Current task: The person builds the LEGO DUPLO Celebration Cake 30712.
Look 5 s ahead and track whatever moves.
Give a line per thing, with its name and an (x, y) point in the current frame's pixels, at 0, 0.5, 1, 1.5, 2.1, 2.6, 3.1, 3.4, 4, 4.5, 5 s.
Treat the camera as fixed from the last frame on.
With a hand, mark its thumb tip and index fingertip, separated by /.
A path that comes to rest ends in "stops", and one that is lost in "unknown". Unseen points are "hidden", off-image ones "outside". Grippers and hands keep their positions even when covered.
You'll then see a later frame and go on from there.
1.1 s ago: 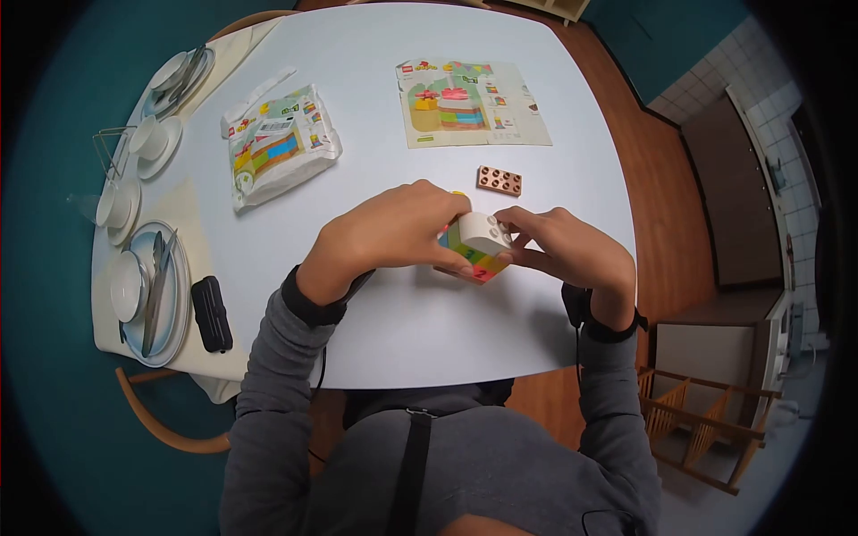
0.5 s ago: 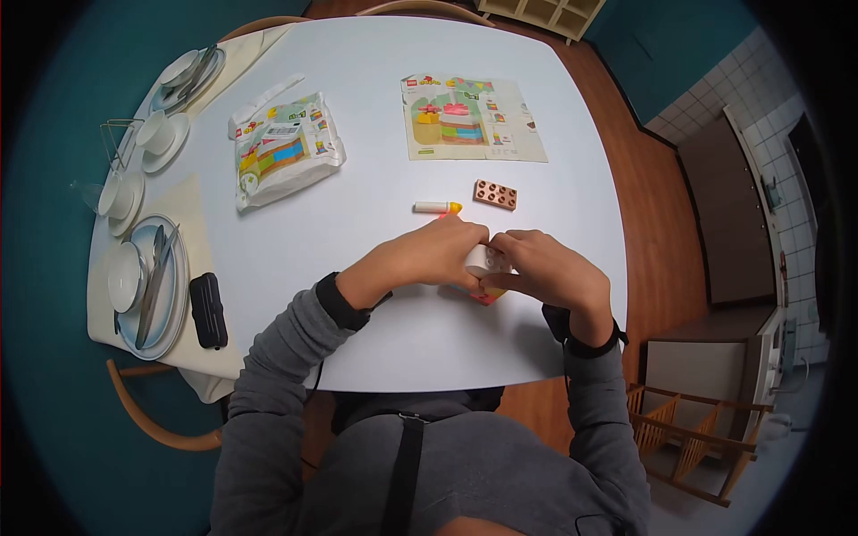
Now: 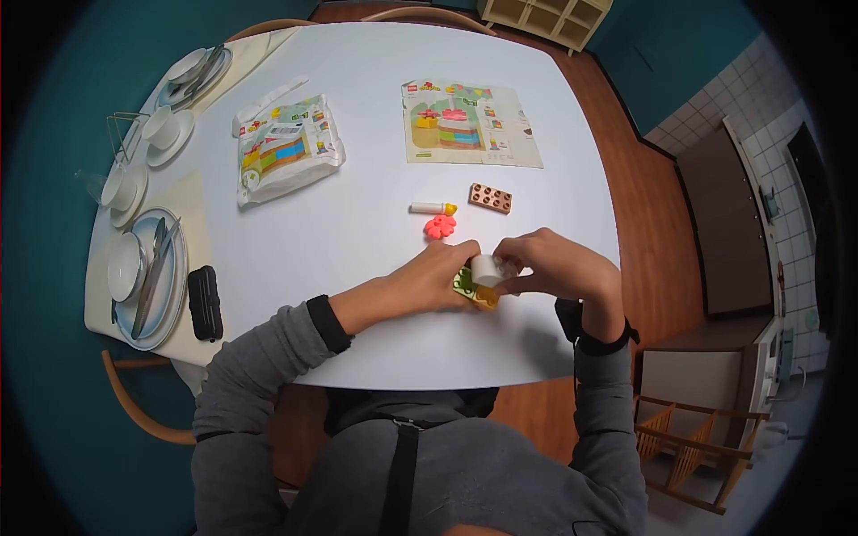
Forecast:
white rounded DUPLO brick: (489, 271) (509, 213) (483, 190) (481, 192) (488, 277) (477, 276) (468, 263) (470, 263) (493, 270) stops
tan 2x4 DUPLO plate: (489, 197) (489, 197) (475, 202) (478, 236) (482, 296) hidden hidden hidden hidden hidden hidden
pink flower piece: (440, 226) (440, 226) (440, 226) (440, 226) (440, 226) (440, 226) (442, 228) (445, 220) (485, 261) (480, 259) (478, 262)
left hand: (478, 305)/(474, 264) (468, 306)/(467, 276) (467, 307)/(464, 277) (475, 305)/(476, 277) (484, 302)/(478, 257) (471, 292)/(472, 264) (431, 220)/(431, 201) (444, 221)/(444, 209) (474, 254)/(502, 241) (470, 265)/(498, 241) (486, 273)/(507, 249)
right hand: (504, 284)/(509, 263) (515, 234)/(519, 210) (490, 204)/(497, 183) (487, 205)/(493, 182) (495, 297)/(495, 262) (492, 291)/(496, 269) (485, 279)/(494, 260) (502, 273)/(497, 263) (520, 278)/(537, 260) (520, 270)/(521, 269) (521, 271)/(526, 274)

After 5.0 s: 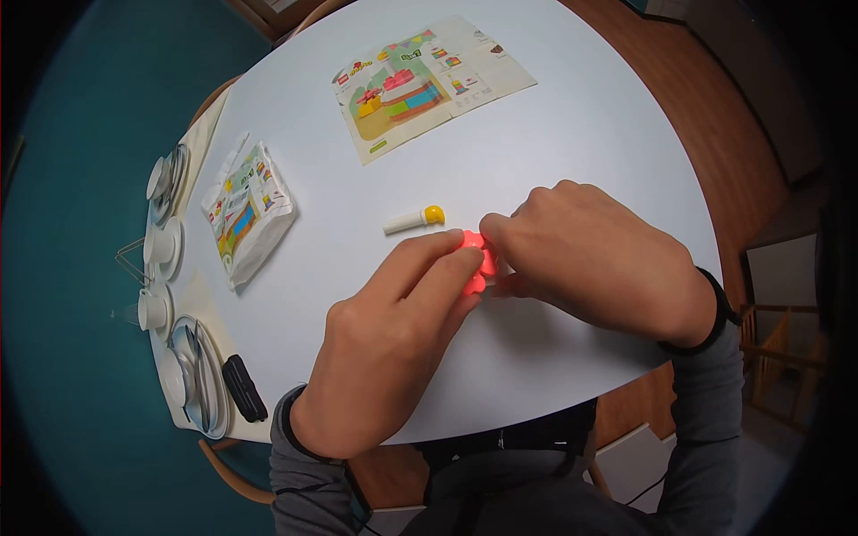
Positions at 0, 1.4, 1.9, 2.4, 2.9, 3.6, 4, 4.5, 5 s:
white rounded DUPLO brick: (493, 275) (483, 275) (468, 272) (452, 268) (448, 267) hidden hidden hidden hidden
white toy candle with yellow flame: (414, 220) (414, 220) (414, 220) (414, 220) (416, 217) (456, 249) stops
left hand: (465, 295)/(478, 248) (453, 290)/(454, 266) (455, 289)/(462, 268) (393, 252)/(414, 190) (393, 227)/(391, 204) (442, 274)/(466, 216) (435, 269)/(454, 237) stops
right hand: (536, 260)/(547, 260) (513, 276)/(524, 250) (512, 279)/(527, 251) (513, 277)/(532, 246) (521, 272)/(539, 258) (512, 278)/(519, 247) (511, 280)/(528, 247) (513, 279)/(524, 246) (514, 277)/(522, 243)

